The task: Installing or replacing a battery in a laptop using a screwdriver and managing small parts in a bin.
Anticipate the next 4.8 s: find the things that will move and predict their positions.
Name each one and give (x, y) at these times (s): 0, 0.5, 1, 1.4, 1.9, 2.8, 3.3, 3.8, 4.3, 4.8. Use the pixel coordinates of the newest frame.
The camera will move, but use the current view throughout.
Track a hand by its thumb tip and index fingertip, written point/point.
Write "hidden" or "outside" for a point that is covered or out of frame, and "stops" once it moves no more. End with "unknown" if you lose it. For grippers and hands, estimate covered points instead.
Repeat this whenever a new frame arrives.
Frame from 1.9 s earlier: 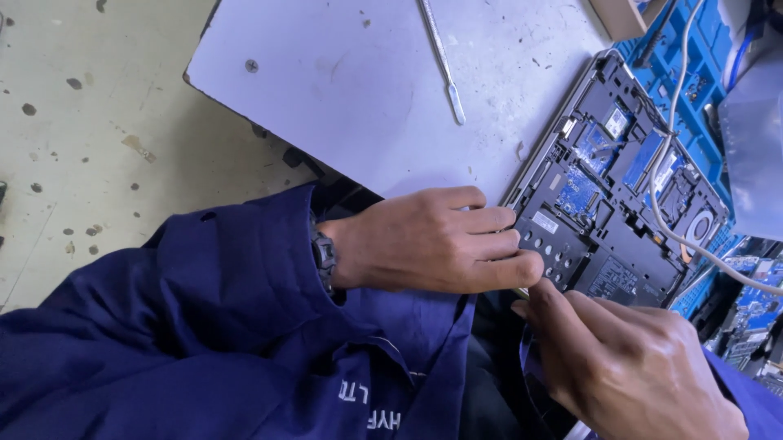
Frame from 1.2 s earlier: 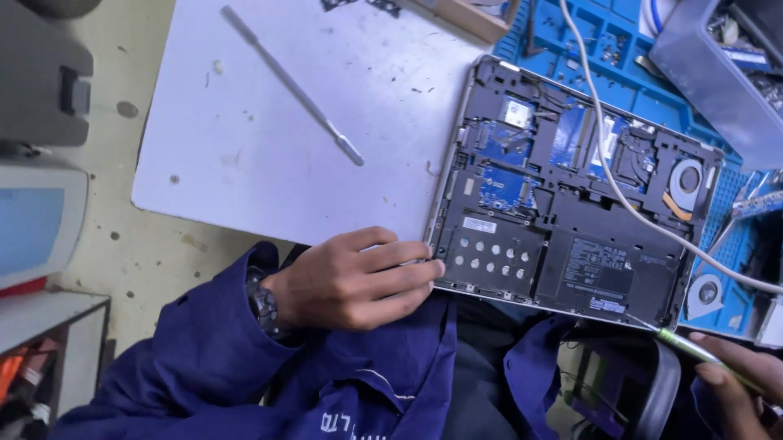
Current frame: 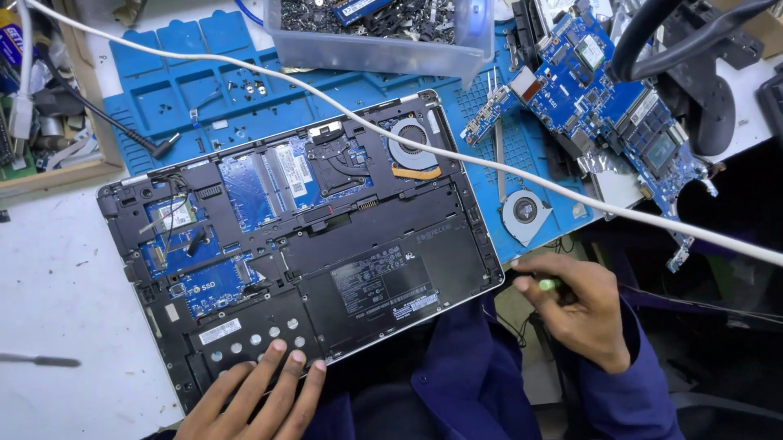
green precision screwdriver: (547, 284) (508, 311) (513, 309) (517, 294) (524, 288) (523, 286) (524, 282) (521, 283) stops
left hand: (316, 406)/(324, 368) (289, 396)/(298, 384) (127, 232)/(140, 211) (106, 109)/(143, 127) (166, 126)/(176, 150) (171, 122)/(208, 117) (221, 111)/(225, 109) (220, 107)/(242, 107) (222, 103)/(239, 110) (222, 102)/(247, 100)
right hand: (518, 286)/(518, 269) (501, 311)/(481, 278) (487, 316)/(477, 273) (491, 299)/(483, 274) (494, 287)/(489, 272) stops

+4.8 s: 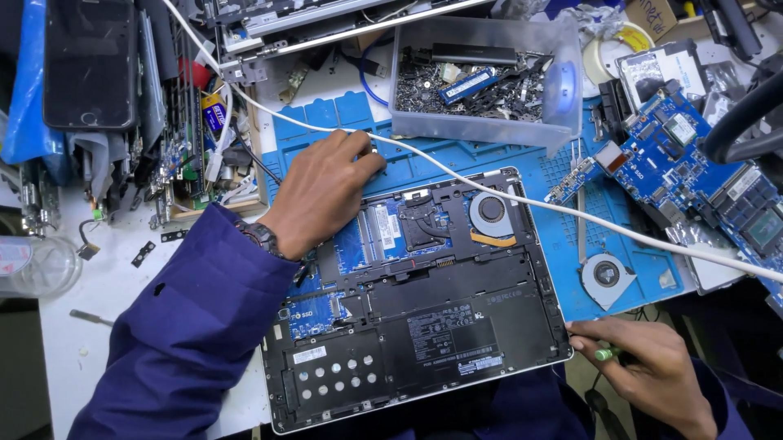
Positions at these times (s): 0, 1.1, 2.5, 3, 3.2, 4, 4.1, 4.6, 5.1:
green precision screwdriver: (604, 353) (572, 335) (596, 314) (597, 312) (596, 313) (591, 317) (590, 318) (594, 322) (533, 391)
clear plastic bin of small parts: (486, 83) (486, 83) (486, 83) (486, 81) (486, 85) (445, 381) (436, 381) (431, 383) (439, 397)
blue RAM module: (469, 84) (469, 84) (469, 84) (479, 75) (469, 127) (426, 374) (415, 371) (411, 373) (413, 385)
left hand: (355, 164)/(373, 163) (371, 180)/(384, 175) (458, 321)/(486, 215) (472, 115)/(474, 116) (472, 121)/(478, 125) (451, 437)/outside (442, 430)/outside outside/(417, 438) (373, 358)/(378, 343)
right hand: (577, 347)/(571, 328) (562, 319)/(541, 289) (574, 307)/(551, 289) (579, 307)/(552, 291) (577, 308)/(551, 290) (584, 316)/(553, 293) (586, 317)/(553, 293) (588, 317)/(557, 296) (525, 362)/(483, 340)

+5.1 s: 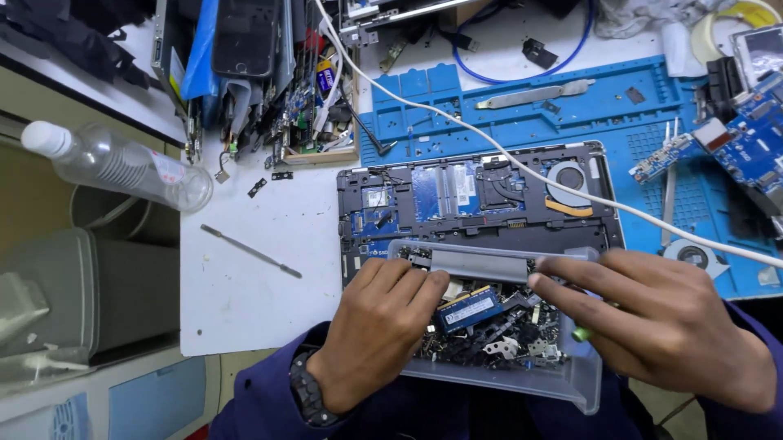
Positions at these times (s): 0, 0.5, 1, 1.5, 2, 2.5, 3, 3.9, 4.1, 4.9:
green precision screwdriver: (582, 334) (560, 306) (557, 302) (557, 305) (555, 303) (555, 304) (557, 305) stops
blue RAM module: (469, 309) (463, 300) (465, 305) (487, 307) (495, 321) (496, 329) (496, 325) stops
left hand: (434, 288)/(440, 276) (432, 305)/(413, 310) (428, 304)/(434, 302) (433, 308)/(434, 305) (428, 318)/(425, 322) (444, 336)/(443, 325) (445, 349)/(453, 316) (429, 318)/(426, 320) (428, 315)/(432, 314) (431, 321)/(424, 319)
right hand: (578, 308)/(538, 283) (563, 276)/(521, 275) (562, 274)/(519, 271) (561, 276)/(519, 272) (565, 286)/(521, 275) stops

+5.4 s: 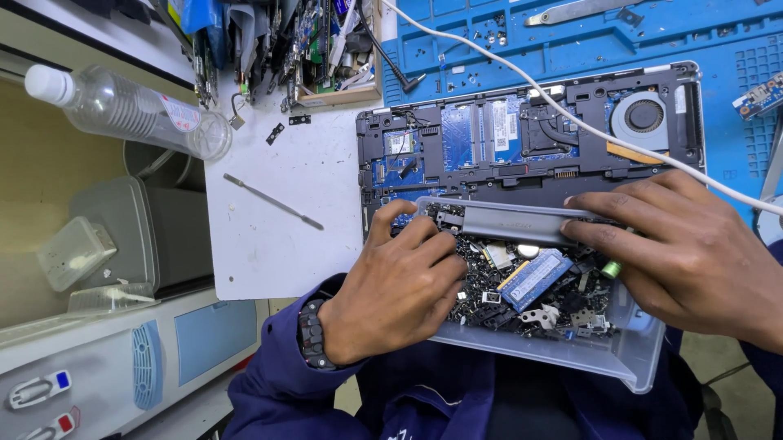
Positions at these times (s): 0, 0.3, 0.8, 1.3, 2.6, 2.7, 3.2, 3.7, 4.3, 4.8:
green precision screwdriver: (611, 269) (611, 269) (609, 269) (617, 275) (685, 396) (683, 393) (675, 391) (725, 431) outside outside
clear plastic bin of small parts: (538, 286) (540, 286) (538, 286) (537, 290) (511, 275) (511, 275) (511, 275) (523, 277) (505, 213) (497, 141)
blue RAM module: (535, 279) (536, 279) (535, 279) (538, 284) (529, 273) (529, 273) (529, 273) (529, 273) (522, 216) (509, 145)
left hand: (461, 283)/(452, 276) (452, 277)/(451, 276) (461, 273)/(445, 276) (463, 300)/(466, 301) (558, 423)/(558, 416) (556, 418)/(555, 412) (560, 417)/(558, 406) (499, 369)/(566, 234) (499, 297)/(555, 140) (497, 233)/(528, 78)
right hand: (619, 243)/(569, 227) (620, 243)/(571, 226) (619, 246)/(570, 225) (626, 244)/(575, 228) outside/(595, 424) (585, 395)/(599, 424) (607, 404)/(614, 401) (632, 401)/(646, 396) (774, 433)/outside (781, 363)/outside

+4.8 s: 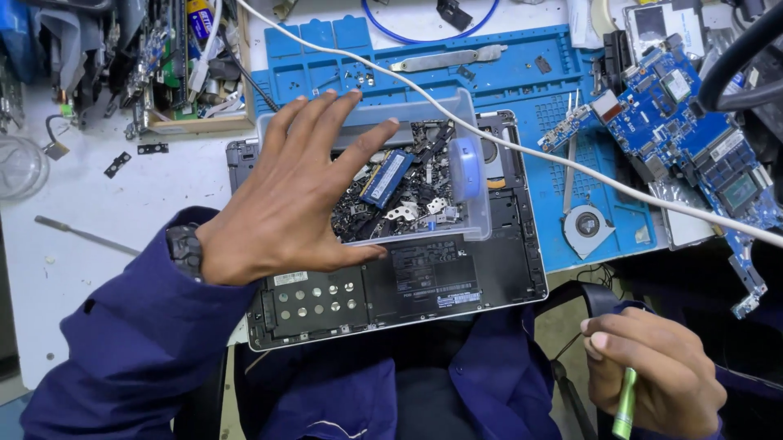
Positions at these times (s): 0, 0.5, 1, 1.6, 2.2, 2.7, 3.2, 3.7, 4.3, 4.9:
green precision screwdriver: (626, 398) (522, 340) (504, 338) (505, 336) (504, 330) (522, 334) (526, 342) (525, 339) (505, 357) (502, 360)
left hand: (384, 260)/(396, 122) (438, 331)/(454, 302) (443, 318)/(452, 283) (437, 309)/(450, 281) (435, 308)/(444, 280) (433, 309)/(443, 281) (432, 305)/(444, 282) (430, 306)/(443, 288) (430, 308)/(426, 317) (431, 314)/(426, 322)
right hand: (591, 337)/(604, 336) (494, 308)/(494, 302) (482, 308)/(483, 299) (481, 309)/(481, 298) (481, 306)/(477, 298) (507, 323)/(498, 307) (522, 351)/(514, 329) (516, 344)/(511, 324) (501, 370)/(494, 346) (484, 359)/(482, 344)

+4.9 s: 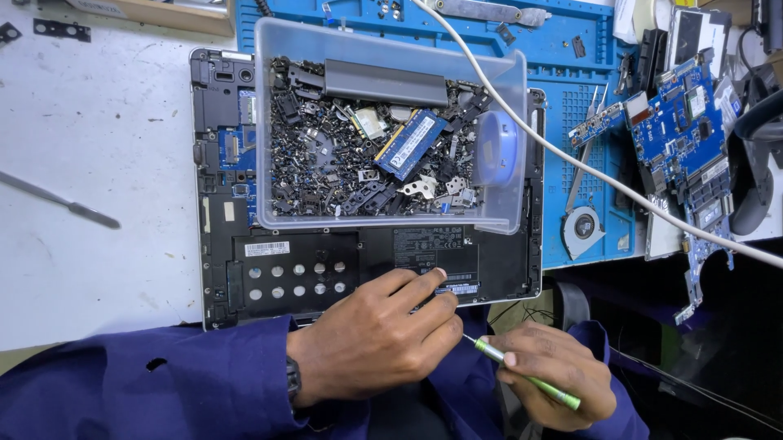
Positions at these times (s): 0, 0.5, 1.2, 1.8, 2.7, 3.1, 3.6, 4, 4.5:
green precision screwdriver: (524, 372) (524, 374) (564, 336) (540, 330) (534, 323) (518, 332) (507, 314) (523, 325) (516, 326)
left hand: (455, 317)/(444, 323) (456, 320)/(451, 320) (446, 321)/(458, 286) (445, 316)/(453, 291) stops
right hand: (499, 367)/(504, 354) (493, 369)/(504, 353) (544, 336)/(585, 325) (526, 331)/(539, 321) (514, 321)/(534, 313) (500, 335)/(531, 321) (498, 321)/(530, 309) (510, 327)/(544, 315) (502, 329)/(531, 315)

